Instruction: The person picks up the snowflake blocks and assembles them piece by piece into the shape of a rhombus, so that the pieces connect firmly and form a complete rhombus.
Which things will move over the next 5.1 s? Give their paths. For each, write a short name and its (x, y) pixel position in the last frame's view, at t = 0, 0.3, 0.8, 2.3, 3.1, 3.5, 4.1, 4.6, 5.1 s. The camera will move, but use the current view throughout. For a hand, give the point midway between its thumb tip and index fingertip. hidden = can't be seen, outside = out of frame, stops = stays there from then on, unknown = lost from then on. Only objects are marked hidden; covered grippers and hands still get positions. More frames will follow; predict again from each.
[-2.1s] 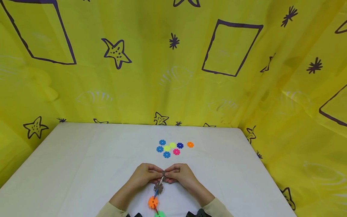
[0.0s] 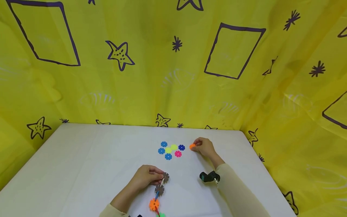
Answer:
orange snowflake block: (192, 146) (193, 149) (191, 156) (183, 170) (177, 175) (175, 177) (173, 179) stops
right hand: (196, 147) (196, 149) (194, 155) (185, 170) (180, 177) (177, 180) (175, 182) stops

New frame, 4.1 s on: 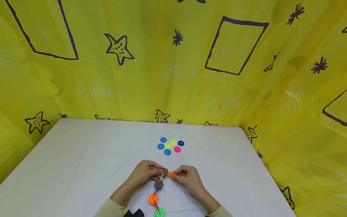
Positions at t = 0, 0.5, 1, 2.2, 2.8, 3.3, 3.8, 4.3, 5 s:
right hand: (174, 178) (174, 177) (174, 177) (173, 177) (173, 177) (173, 177) (170, 177) (170, 177) (179, 166)

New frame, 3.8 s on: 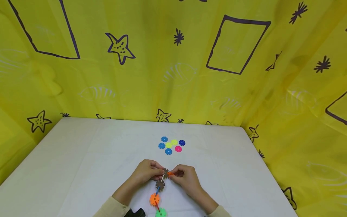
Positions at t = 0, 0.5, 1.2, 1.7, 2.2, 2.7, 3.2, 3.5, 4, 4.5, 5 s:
pink snowflake block: (178, 149) (178, 149) (178, 149) (178, 149) (177, 149) (177, 148) (178, 148) (179, 148) (179, 152) (181, 159) (181, 165)
right hand: (171, 176) (171, 176) (180, 165) (185, 153) (182, 149) (181, 150) (182, 150) (182, 150) (183, 151) (184, 158) (184, 163)

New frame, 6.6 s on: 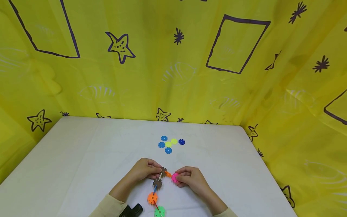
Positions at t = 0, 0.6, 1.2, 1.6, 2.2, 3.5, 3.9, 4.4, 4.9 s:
right hand: (177, 176) (176, 178) (177, 176) (176, 177) (174, 179) (177, 176) (184, 168) (187, 154) (188, 142)

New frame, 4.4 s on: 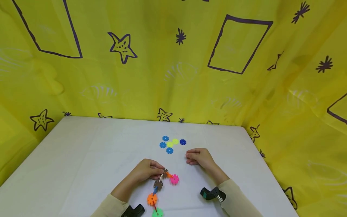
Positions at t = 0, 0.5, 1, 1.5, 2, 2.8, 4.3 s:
pink snowflake block: (174, 179) (175, 179) (174, 179) (174, 179) (174, 179) (172, 175) (170, 173)
dark blue snowflake block: (183, 142) (183, 142) (182, 142) (183, 141) (184, 142) (187, 153) (178, 175)
right hand: (189, 154) (189, 142) (186, 141) (186, 142) (188, 142) (190, 152) (181, 177)

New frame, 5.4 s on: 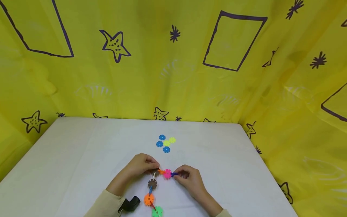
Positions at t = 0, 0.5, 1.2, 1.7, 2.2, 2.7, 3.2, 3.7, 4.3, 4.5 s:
chain of linked snowflake blocks: (152, 186) (150, 188) (150, 190) (151, 190) (151, 191) (150, 191) (154, 190) (163, 184) (165, 186) (167, 189)
orange snowflake block: (161, 172) (160, 172) (158, 173) (158, 173) (157, 173) (157, 174) (152, 172) (150, 174) (152, 176) (153, 181)
pink snowflake block: (167, 174) (166, 174) (164, 175) (164, 176) (163, 175) (163, 175) (158, 171) (153, 169) (154, 173) (155, 176)
dark blue snowflake block: (174, 174) (172, 174) (171, 174) (170, 174) (170, 174) (170, 174) (164, 168) (156, 163) (156, 165) (156, 169)
left hand: (162, 167) (168, 170) (170, 172) (169, 171) (168, 171) (168, 171) (161, 168) (154, 168) (155, 171) (156, 174)
right hand: (176, 176) (174, 176) (173, 176) (172, 175) (171, 194) (164, 210) (172, 194) (176, 171) (188, 174) (186, 175)

